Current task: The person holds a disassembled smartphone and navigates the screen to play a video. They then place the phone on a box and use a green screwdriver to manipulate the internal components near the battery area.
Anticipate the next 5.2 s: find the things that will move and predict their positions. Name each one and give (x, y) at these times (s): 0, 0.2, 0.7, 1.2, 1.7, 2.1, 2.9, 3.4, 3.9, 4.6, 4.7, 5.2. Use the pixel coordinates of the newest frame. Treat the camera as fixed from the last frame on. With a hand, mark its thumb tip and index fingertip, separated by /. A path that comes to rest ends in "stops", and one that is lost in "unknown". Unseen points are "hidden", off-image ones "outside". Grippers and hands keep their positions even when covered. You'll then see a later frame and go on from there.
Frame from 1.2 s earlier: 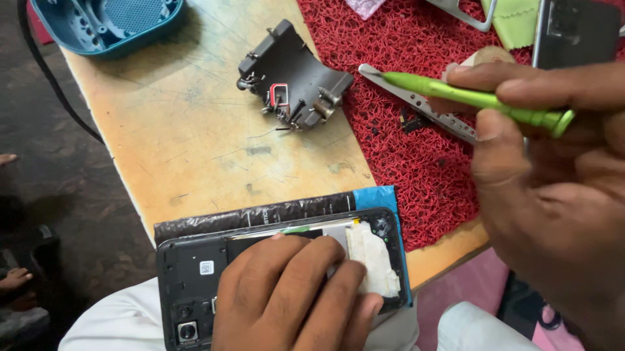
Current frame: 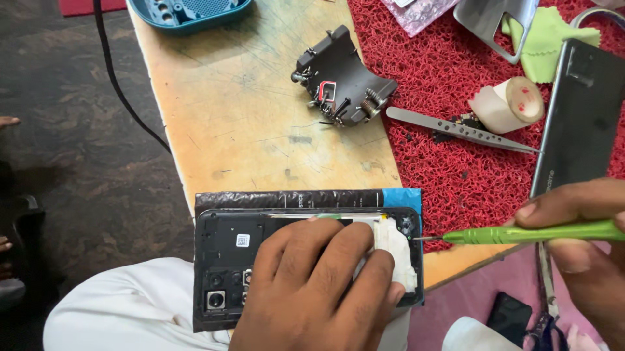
green screwdriver: (532, 234) (530, 235) (523, 241) (526, 248) (520, 264) (507, 263) (513, 264) (507, 260) (523, 257) (543, 272) (534, 264) (551, 267)
left hand: (401, 293)/(381, 258) (401, 295)/(382, 260) (400, 295)/(381, 258) (390, 294)/(388, 255) (379, 307)/(384, 256) (379, 328)/(369, 259) (358, 331)/(361, 264) (367, 322)/(369, 263) (368, 328)/(364, 269) (372, 348)/(373, 267) (372, 340)/(372, 265) (386, 350)/(383, 275)
right hand: (552, 236)/(567, 207) (549, 239)/(589, 200) (532, 241)/(545, 218) (517, 255)/(521, 225) (497, 302)/(482, 253) (506, 303)/(469, 249) (532, 314)/(496, 255) (501, 299)/(481, 244) (525, 290)/(498, 236) (522, 297)/(504, 253) (549, 302)/(518, 262) (515, 274)/(549, 263)

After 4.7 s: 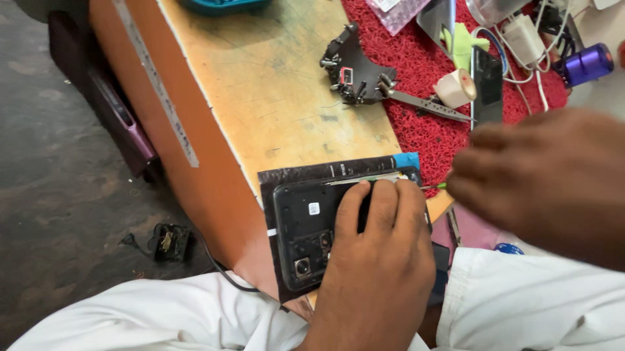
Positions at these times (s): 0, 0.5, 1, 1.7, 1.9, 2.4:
green screwdriver: (480, 182) (485, 184) (478, 189) (467, 175) (435, 190) (405, 200)
left hand: (419, 248)/(406, 199) (432, 249)/(415, 204) (430, 246)/(413, 205) (417, 233)/(408, 192) (420, 225)/(407, 195) (405, 224)/(393, 199)
right hand: (491, 201)/(471, 184) (468, 193)/(481, 183) (466, 208)/(461, 184) (455, 186)/(442, 169) (425, 203)/(412, 186) (400, 212)/(398, 186)

